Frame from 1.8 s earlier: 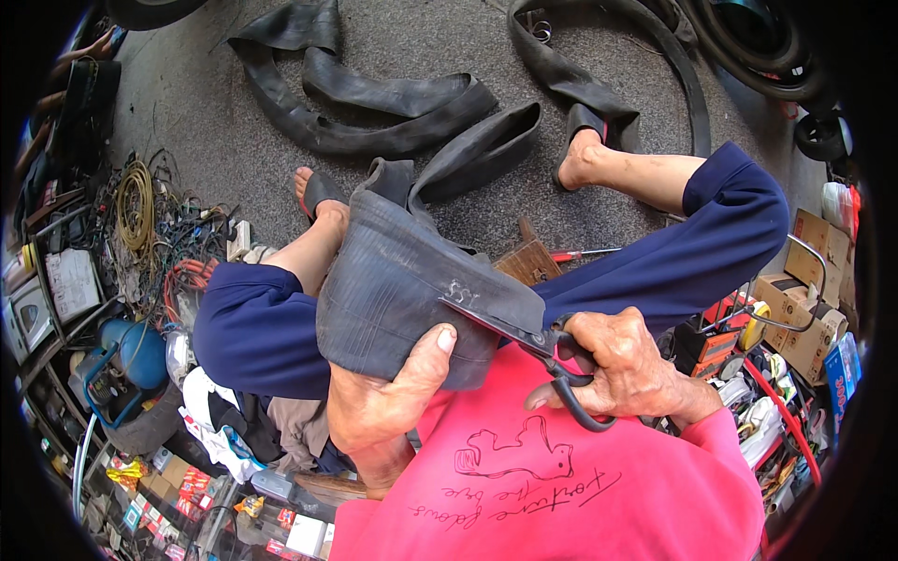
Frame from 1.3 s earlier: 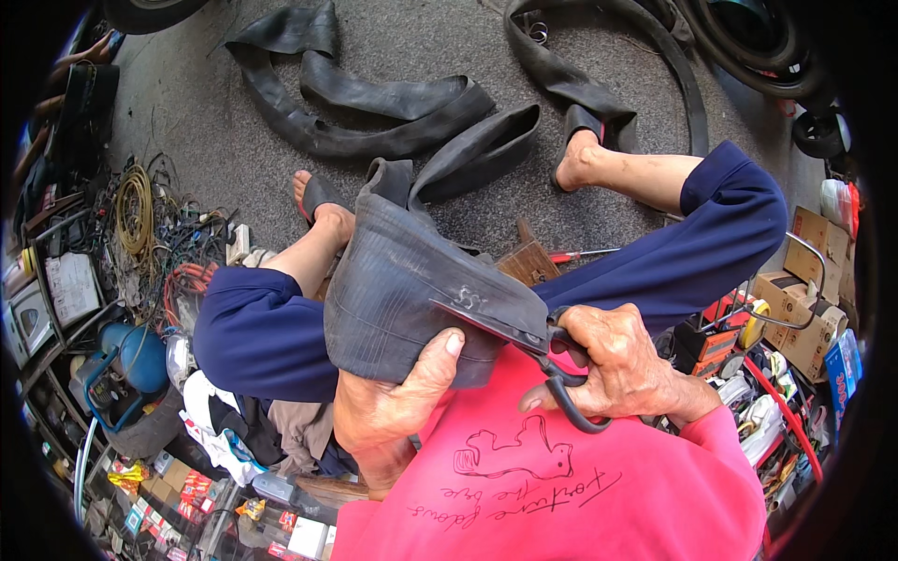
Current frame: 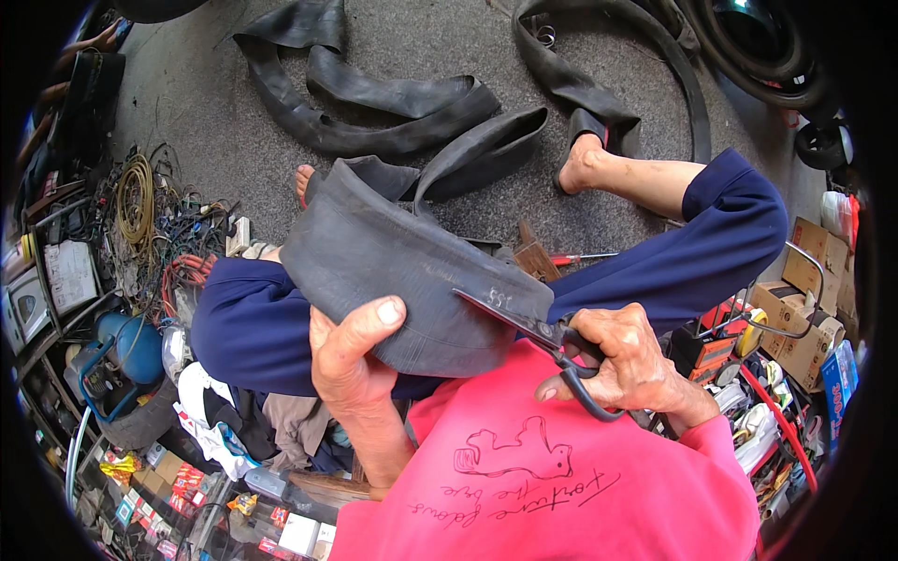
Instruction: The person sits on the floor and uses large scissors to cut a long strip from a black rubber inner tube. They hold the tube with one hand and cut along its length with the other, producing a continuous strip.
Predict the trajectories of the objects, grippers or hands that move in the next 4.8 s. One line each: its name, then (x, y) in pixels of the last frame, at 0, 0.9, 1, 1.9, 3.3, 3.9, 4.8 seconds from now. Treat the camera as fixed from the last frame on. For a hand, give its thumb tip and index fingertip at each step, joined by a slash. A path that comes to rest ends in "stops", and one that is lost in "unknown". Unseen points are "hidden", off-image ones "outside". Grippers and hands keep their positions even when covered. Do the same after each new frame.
left hand: (384, 306)/(362, 224) (401, 327)/(355, 214) (396, 323)/(358, 214) (407, 319)/(349, 215) (433, 319)/(364, 223) (371, 297)/(384, 195) (421, 294)/(379, 191)
right hand: (538, 403)/(584, 352) (539, 406)/(581, 351) (539, 406)/(581, 351) (530, 409)/(577, 351) (516, 392)/(562, 332) (530, 392)/(578, 343) (529, 385)/(576, 328)

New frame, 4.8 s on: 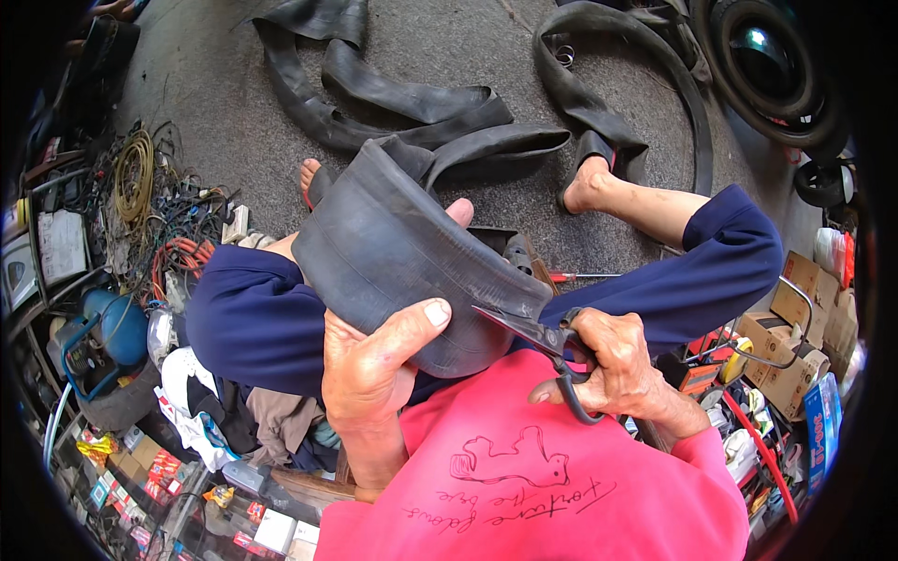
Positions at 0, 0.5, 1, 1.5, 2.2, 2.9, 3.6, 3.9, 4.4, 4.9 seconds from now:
left hand: (440, 305)/(403, 197) (451, 299)/(380, 190) (451, 299)/(399, 206) (447, 311)/(413, 220) (444, 313)/(408, 222) (435, 319)/(381, 220) (415, 304)/(371, 230) (421, 303)/(367, 230) (408, 297)/(363, 236) (421, 331)/(368, 212)
right hand: (528, 398)/(577, 346) (531, 382)/(588, 331) (518, 359)/(577, 308) (525, 393)/(566, 325) (519, 400)/(566, 349) (521, 391)/(570, 343) (503, 379)/(553, 322) (508, 379)/(556, 313) (504, 366)/(559, 308) (520, 367)/(559, 293)

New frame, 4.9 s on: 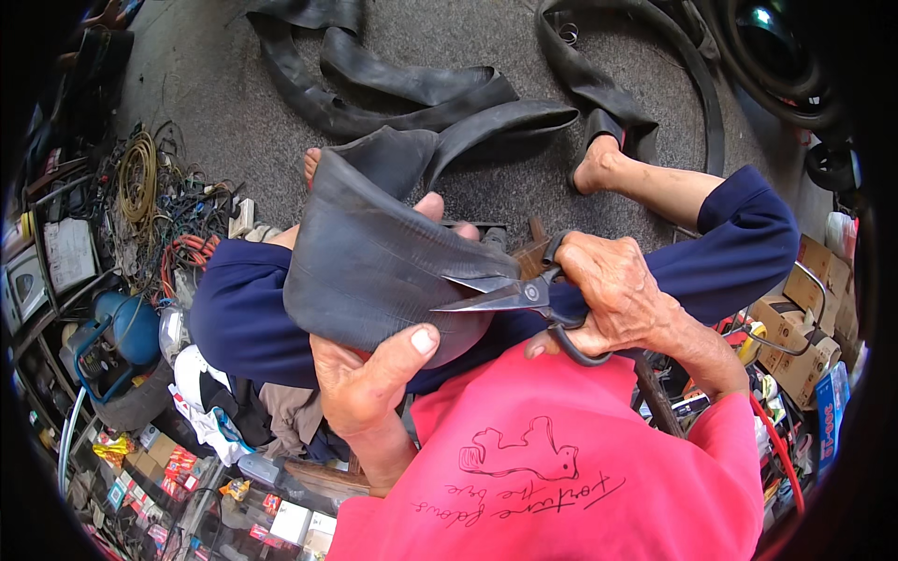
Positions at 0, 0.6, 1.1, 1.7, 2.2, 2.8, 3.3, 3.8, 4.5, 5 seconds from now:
left hand: (425, 323)/(366, 198) (437, 316)/(408, 237) (414, 309)/(387, 206) (416, 308)/(383, 210) (431, 305)/(384, 213) (441, 314)/(390, 221) (447, 320)/(397, 228) (456, 322)/(408, 236) (436, 297)/(392, 191) (428, 301)/(390, 203)
right hand: (532, 356)/(572, 278) (523, 370)/(562, 296) (524, 384)/(570, 310) (519, 395)/(562, 319) (518, 390)/(558, 323) (509, 398)/(555, 335) (512, 394)/(566, 335) (506, 399)/(554, 338) (527, 389)/(581, 344) (512, 394)/(570, 343)

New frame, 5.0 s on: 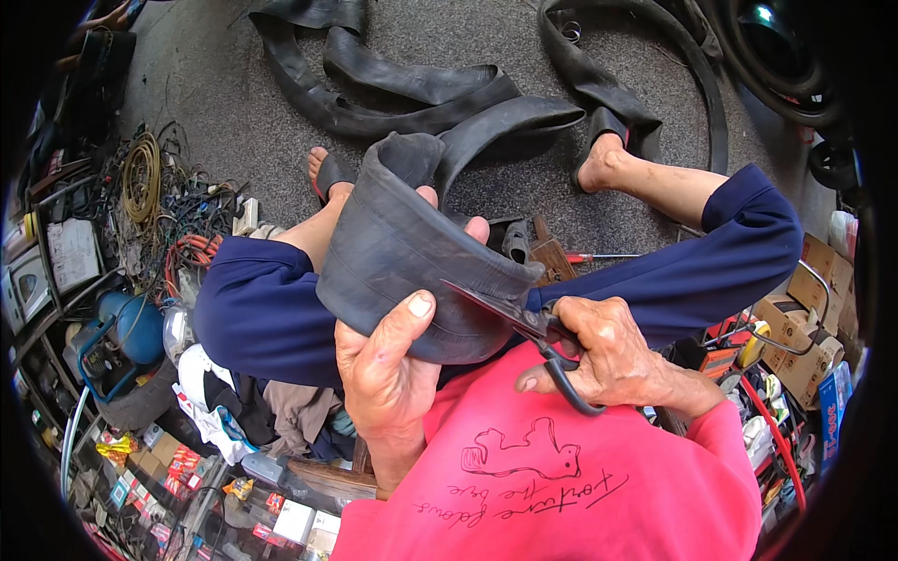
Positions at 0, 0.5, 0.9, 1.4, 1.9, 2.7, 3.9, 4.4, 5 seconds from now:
right hand: (516, 393)/(574, 342) (516, 388)/(576, 336) (512, 390)/(568, 342) (503, 386)/(564, 331) (528, 379)/(584, 339) (516, 380)/(573, 330) (507, 381)/(564, 328) (530, 374)/(583, 338) (519, 382)/(575, 338)

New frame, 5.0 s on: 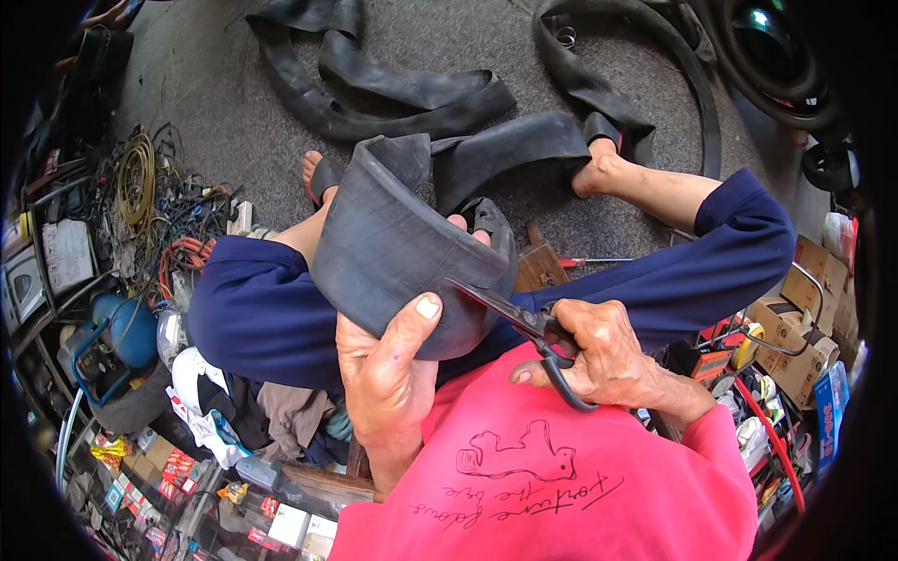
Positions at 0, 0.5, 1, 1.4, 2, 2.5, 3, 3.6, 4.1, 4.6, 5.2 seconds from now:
left hand: (434, 298)/(404, 215) (441, 311)/(414, 226) (453, 319)/(419, 233) (463, 316)/(428, 237) (470, 323)/(438, 250) (479, 333)/(445, 250) (436, 263)/(435, 200) (437, 286)/(430, 219) (451, 292)/(438, 228) (459, 302)/(435, 231) (463, 308)/(434, 242)
right hand: (513, 385)/(569, 342) (522, 404)/(583, 360) (514, 396)/(574, 347) (517, 395)/(575, 349) (510, 393)/(566, 348) (509, 393)/(568, 350) (531, 385)/(590, 349) (520, 384)/(584, 342) (513, 384)/(573, 337) (506, 385)/(564, 334) (504, 382)/(565, 339)

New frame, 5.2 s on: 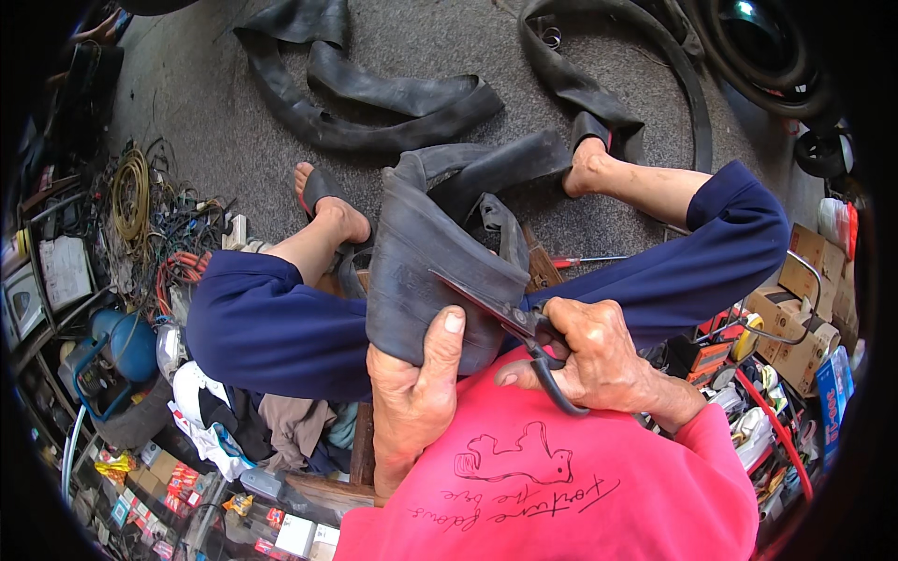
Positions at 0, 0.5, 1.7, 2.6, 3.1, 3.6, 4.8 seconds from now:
left hand: (453, 315)/(423, 250) (423, 319)/(460, 229) (426, 299)/(391, 204) (433, 262)/(421, 178) (453, 296)/(434, 207) (463, 298)/(440, 214) (493, 307)/(482, 243)
right hand: (499, 386)/(559, 341) (510, 392)/(567, 347) (517, 387)/(579, 338) (525, 381)/(583, 328) (503, 394)/(563, 336) stops

